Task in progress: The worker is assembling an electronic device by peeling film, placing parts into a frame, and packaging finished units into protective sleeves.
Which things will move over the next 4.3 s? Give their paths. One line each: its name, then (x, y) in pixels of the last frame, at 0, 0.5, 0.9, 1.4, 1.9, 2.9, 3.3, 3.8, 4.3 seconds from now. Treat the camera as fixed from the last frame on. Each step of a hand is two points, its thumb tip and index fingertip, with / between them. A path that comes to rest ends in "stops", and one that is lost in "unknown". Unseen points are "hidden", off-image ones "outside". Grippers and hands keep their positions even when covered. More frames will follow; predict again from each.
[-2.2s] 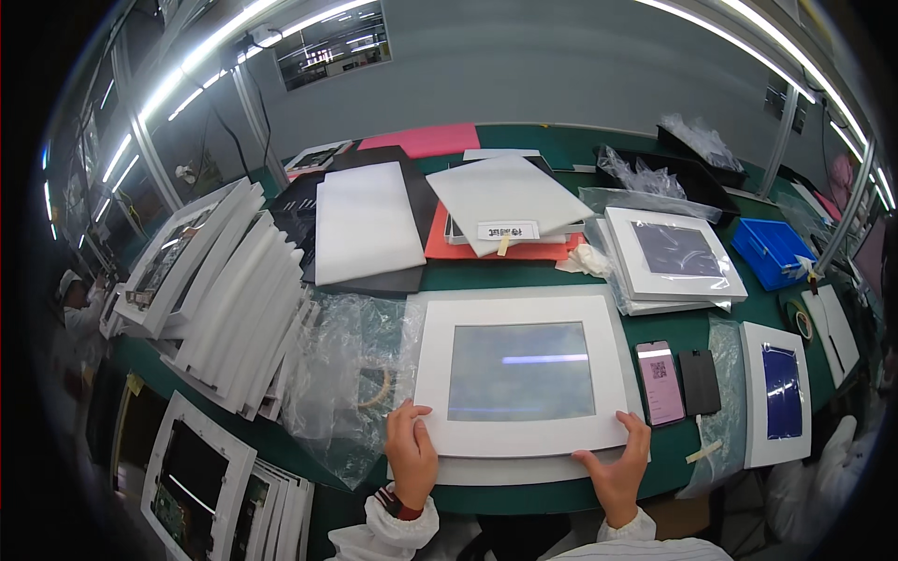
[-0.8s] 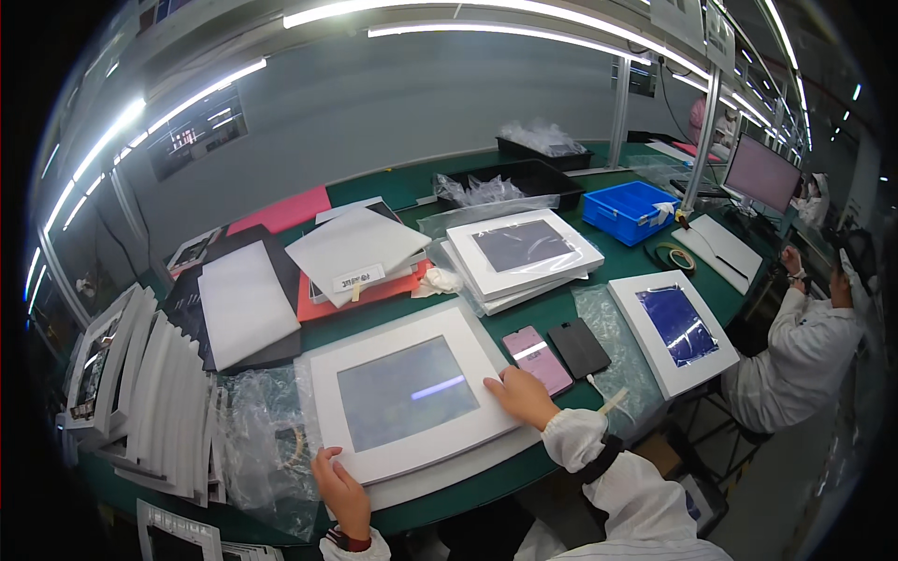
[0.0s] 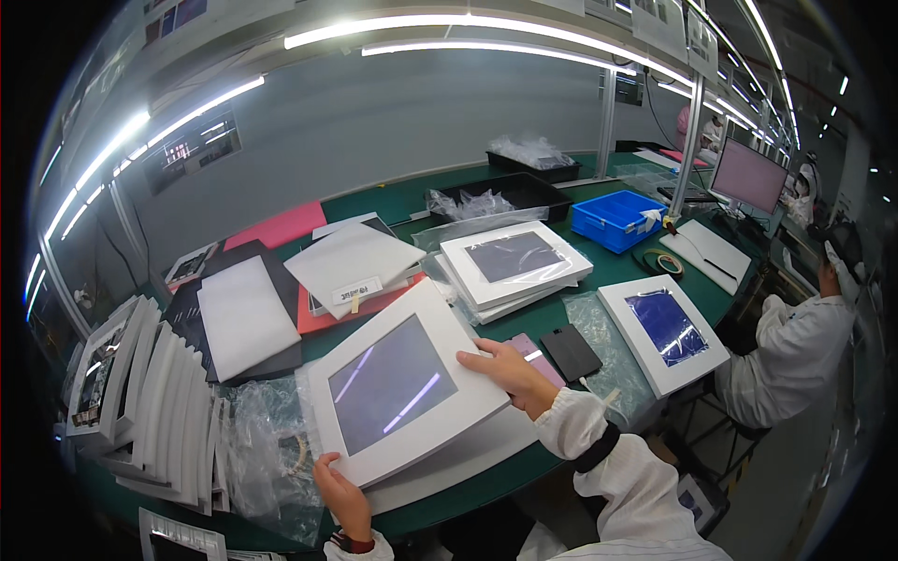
white-framed display with black back: (393, 383) (351, 398) (410, 427) (429, 443) (425, 444) (427, 443) (439, 443) (437, 444) (419, 424)
small black cover panel: hidden hidden (384, 430) (413, 456) (407, 448) (405, 449) (411, 451) (397, 434) (583, 290)
left hand: (336, 471)/(336, 458) (255, 446)/(250, 429) (315, 473)/(308, 465) (333, 487)/(328, 461) (450, 530)/(434, 509) (449, 530)/(432, 512) (453, 528)/(434, 515) (439, 529)/(442, 505) (379, 507)/(387, 477)
right hand: (459, 356)/(461, 350) (488, 420)/(472, 366) (491, 370)/(471, 359) (504, 384)/(481, 377) (445, 499)/(436, 493) (449, 501)/(440, 495) (449, 500)/(443, 494) (416, 423)/(411, 418) (611, 309)/(640, 302)

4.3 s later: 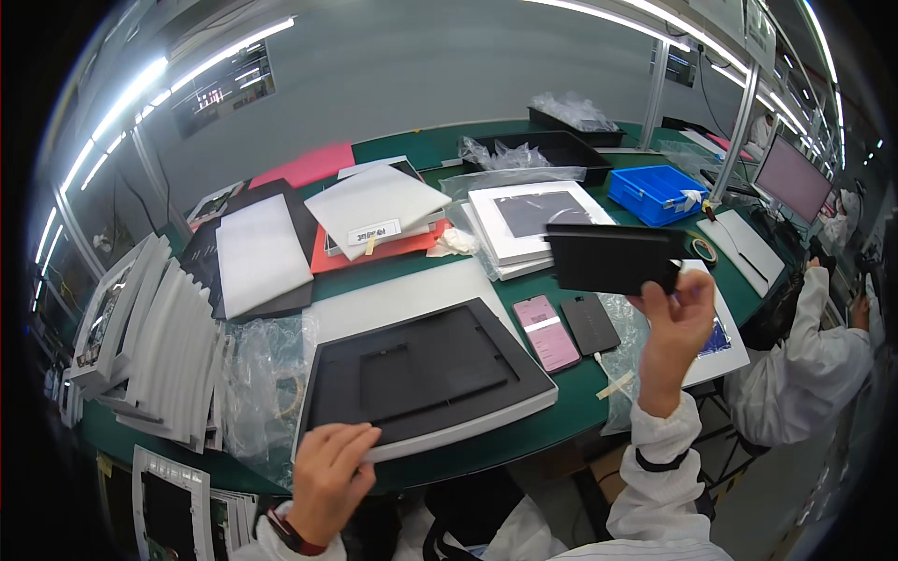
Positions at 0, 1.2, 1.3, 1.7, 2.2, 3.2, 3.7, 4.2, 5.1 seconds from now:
white-framed display with black back: (421, 379) (393, 365) (393, 369) (415, 359) (415, 359) (415, 359) (415, 359) (415, 359) (400, 348)
small black cover panel: (615, 259) (679, 377) (677, 378) (668, 422) (664, 477) (642, 520) (712, 426) (648, 408) (683, 430)
left hand: (363, 462)/(375, 432) (350, 296)/(346, 305) (345, 299)/(343, 303) (396, 535)/(397, 520) (437, 475)/(434, 461) (460, 486)/(454, 485) (544, 488)/(550, 499) (416, 456)/(399, 470) (457, 415)/(462, 397)
right hand: (642, 286)/(674, 284) (698, 388)/(710, 394) (695, 390)/(707, 395) (687, 439)/(699, 424) (685, 487)/(698, 484) (659, 513)/(669, 497) (737, 415)/(731, 405) (679, 398)/(674, 390) (712, 426)/(708, 418)

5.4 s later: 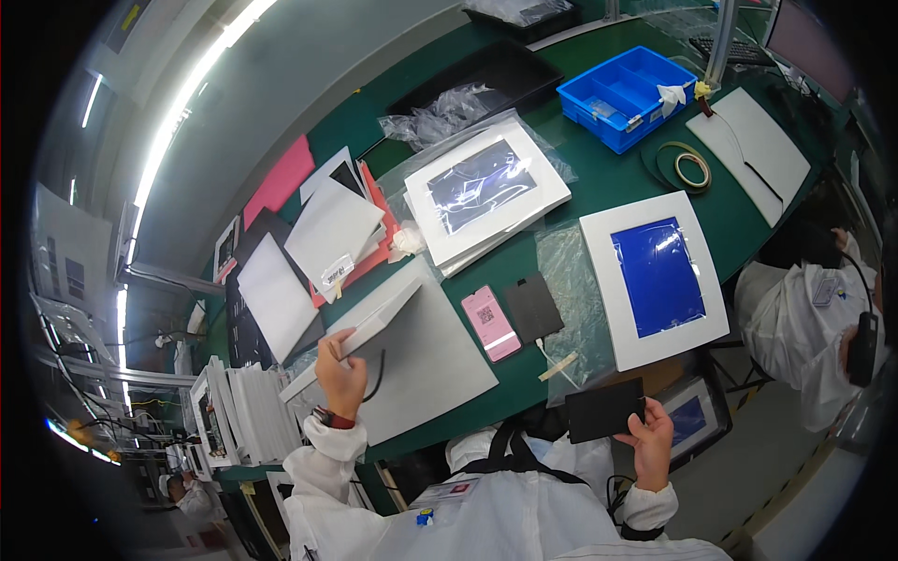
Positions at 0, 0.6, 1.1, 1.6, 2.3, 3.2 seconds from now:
white-framed display with black back: (354, 334) (343, 312) (343, 308) (334, 308) (334, 317) (368, 350)
small black cover panel: (605, 411) (568, 406) (495, 391) (496, 389) (499, 403) hidden
left hand: (349, 361)/(347, 342) (317, 313)/(311, 295) (319, 313)/(310, 299) (328, 310)/(312, 303) (333, 319)/(314, 314) (384, 388)/(369, 370)
right hand: (630, 414)/(636, 399) (584, 374)/(572, 365) (482, 370)/(505, 315) (484, 364)/(509, 311) (487, 379)/(518, 328) (387, 456)/(377, 439)

